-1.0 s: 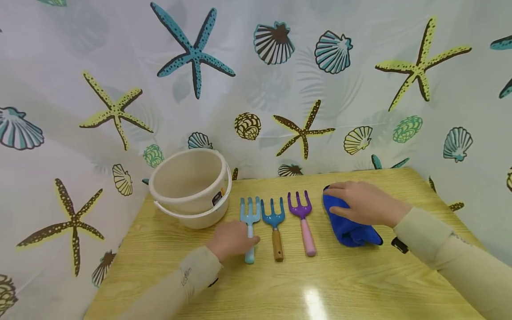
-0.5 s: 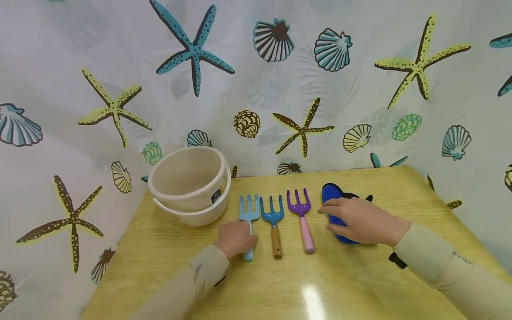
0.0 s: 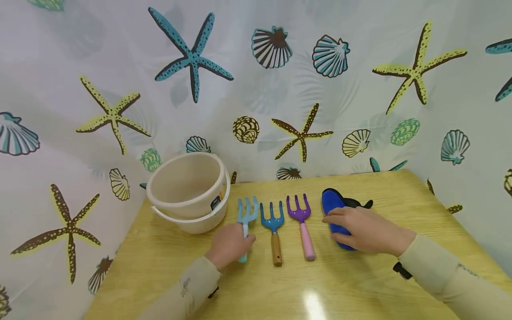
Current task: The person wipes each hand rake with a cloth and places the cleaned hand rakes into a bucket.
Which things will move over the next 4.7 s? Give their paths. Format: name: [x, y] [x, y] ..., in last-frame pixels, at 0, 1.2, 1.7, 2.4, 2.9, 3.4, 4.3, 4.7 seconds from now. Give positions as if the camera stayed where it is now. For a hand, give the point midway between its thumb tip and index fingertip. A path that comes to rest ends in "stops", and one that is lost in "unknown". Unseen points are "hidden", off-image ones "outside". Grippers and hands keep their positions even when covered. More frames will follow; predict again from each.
light blue hand rake: [246, 228] [265, 221] [266, 228] [275, 233] [269, 231] [278, 233] [272, 233] [278, 237]
blue and black cloth: [340, 220] [345, 220] [344, 219] [298, 205] [290, 229] [309, 207] [303, 198] [297, 207]
left hand: [251, 238] [267, 235] [268, 241] [278, 243] [274, 237] [283, 243] [279, 243] [285, 245]
right hand: [326, 226] [325, 212] [332, 212] [296, 209] [283, 225] [293, 206] [296, 200] [291, 208]

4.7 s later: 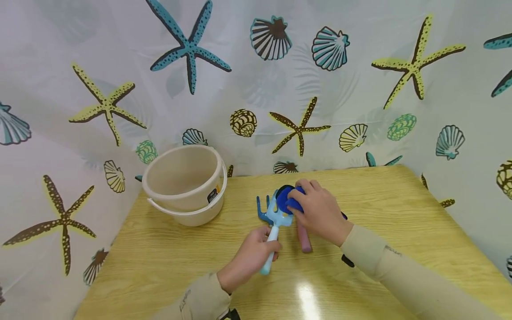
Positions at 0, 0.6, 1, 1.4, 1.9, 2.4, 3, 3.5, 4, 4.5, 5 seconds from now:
blue and black cloth: [294, 201] [292, 195] [287, 197] [293, 186] [293, 197] [293, 185] [288, 216] [286, 187] [273, 200] [282, 201] [276, 201]
right hand: [288, 202] [286, 193] [286, 195] [291, 183] [278, 200] [286, 183] [276, 210] [287, 186] [274, 202] [281, 188] [278, 202]

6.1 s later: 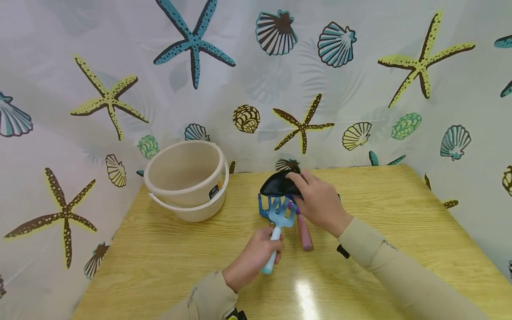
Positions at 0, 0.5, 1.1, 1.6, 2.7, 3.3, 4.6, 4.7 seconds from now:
blue and black cloth: [284, 187] [279, 198] [279, 195] [283, 200] [280, 190] [273, 198] [293, 184] [292, 185]
left hand: [284, 238] [286, 238] [283, 237] [285, 237] [285, 237] [285, 239] [277, 232] [277, 231]
right hand: [288, 186] [283, 188] [282, 190] [287, 194] [285, 183] [275, 192] [293, 171] [290, 176]

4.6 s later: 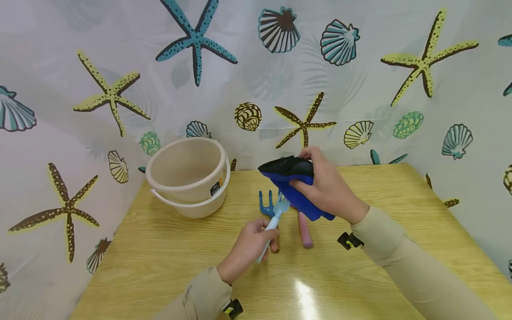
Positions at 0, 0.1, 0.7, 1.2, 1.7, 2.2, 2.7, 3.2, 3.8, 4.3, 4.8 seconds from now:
light blue hand rake: [275, 220] [275, 219] [272, 222] [276, 223] [272, 226] [274, 222] [274, 221] [274, 225] [280, 224] [281, 226] [285, 230]
blue and black cloth: [294, 181] [293, 183] [278, 196] [283, 194] [275, 206] [277, 196] [281, 197] [276, 203] [299, 196] [286, 203] [313, 197]
left hand: [278, 229] [278, 228] [276, 229] [280, 235] [278, 228] [277, 234] [276, 231] [277, 234] [279, 236] [279, 239] [284, 243]
right hand: [294, 169] [291, 174] [272, 199] [282, 191] [272, 205] [270, 188] [276, 188] [270, 200] [285, 183] [277, 193] [299, 179]

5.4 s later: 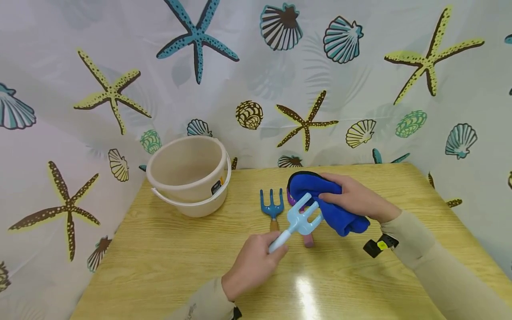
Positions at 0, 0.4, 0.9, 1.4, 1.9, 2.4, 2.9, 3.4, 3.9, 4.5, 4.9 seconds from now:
light blue hand rake: [289, 231] [286, 228] [281, 225] [284, 225] [279, 218] [275, 224] [278, 221] [276, 221] [277, 221] [276, 222] [278, 227]
blue and black cloth: [326, 203] [324, 199] [332, 188] [326, 205] [312, 197] [289, 210] [295, 199] [283, 205] [292, 199] [283, 204] [283, 207]
left hand: [287, 242] [285, 242] [283, 238] [286, 237] [284, 230] [284, 229] [284, 231] [284, 227] [284, 229] [282, 230] [283, 235]
right hand: [315, 183] [315, 178] [323, 171] [314, 183] [308, 184] [288, 208] [292, 196] [280, 200] [288, 190] [282, 197] [279, 203]

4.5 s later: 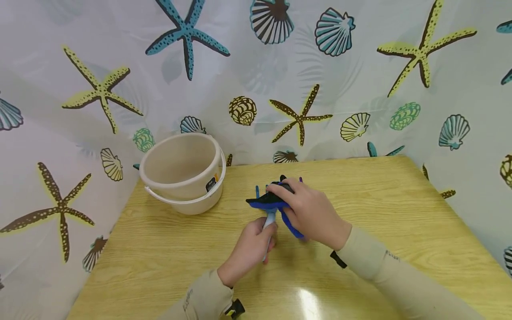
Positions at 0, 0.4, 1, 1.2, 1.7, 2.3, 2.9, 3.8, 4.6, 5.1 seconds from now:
light blue hand rake: [270, 218] [273, 223] [277, 223] [277, 223] [281, 225] [275, 220] [278, 225] [277, 226] [273, 229] [271, 221]
blue and black cloth: [277, 200] [277, 203] [287, 191] [287, 192] [284, 199] [313, 177] [286, 196] [280, 203] [282, 210] [293, 214]
left hand: [277, 226] [277, 231] [278, 235] [278, 235] [279, 237] [278, 228] [286, 230] [285, 233] [282, 230] [278, 226]
right hand: [276, 193] [273, 199] [279, 183] [280, 184] [274, 186] [308, 158] [288, 190] [283, 195] [283, 202] [284, 203]

